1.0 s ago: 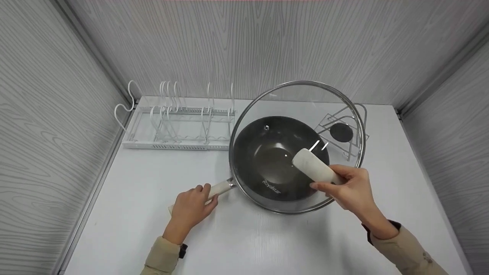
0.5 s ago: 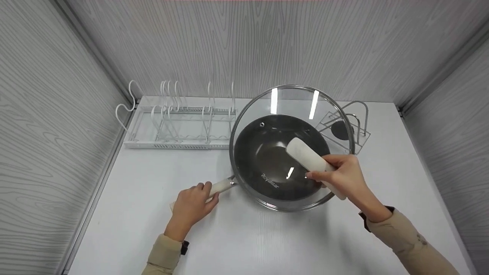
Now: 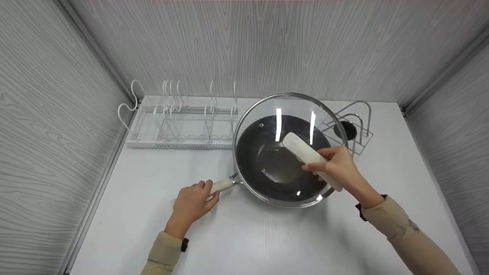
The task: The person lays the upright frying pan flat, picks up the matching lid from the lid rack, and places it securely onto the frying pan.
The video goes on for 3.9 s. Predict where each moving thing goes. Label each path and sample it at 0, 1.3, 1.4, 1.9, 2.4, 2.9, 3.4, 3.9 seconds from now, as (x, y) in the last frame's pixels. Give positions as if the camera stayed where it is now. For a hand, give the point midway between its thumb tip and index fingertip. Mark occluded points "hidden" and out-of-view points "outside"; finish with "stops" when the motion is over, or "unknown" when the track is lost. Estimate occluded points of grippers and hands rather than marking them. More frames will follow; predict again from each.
right hand: (302, 162) (293, 158) (293, 159) (294, 160) (293, 161) (294, 161) stops

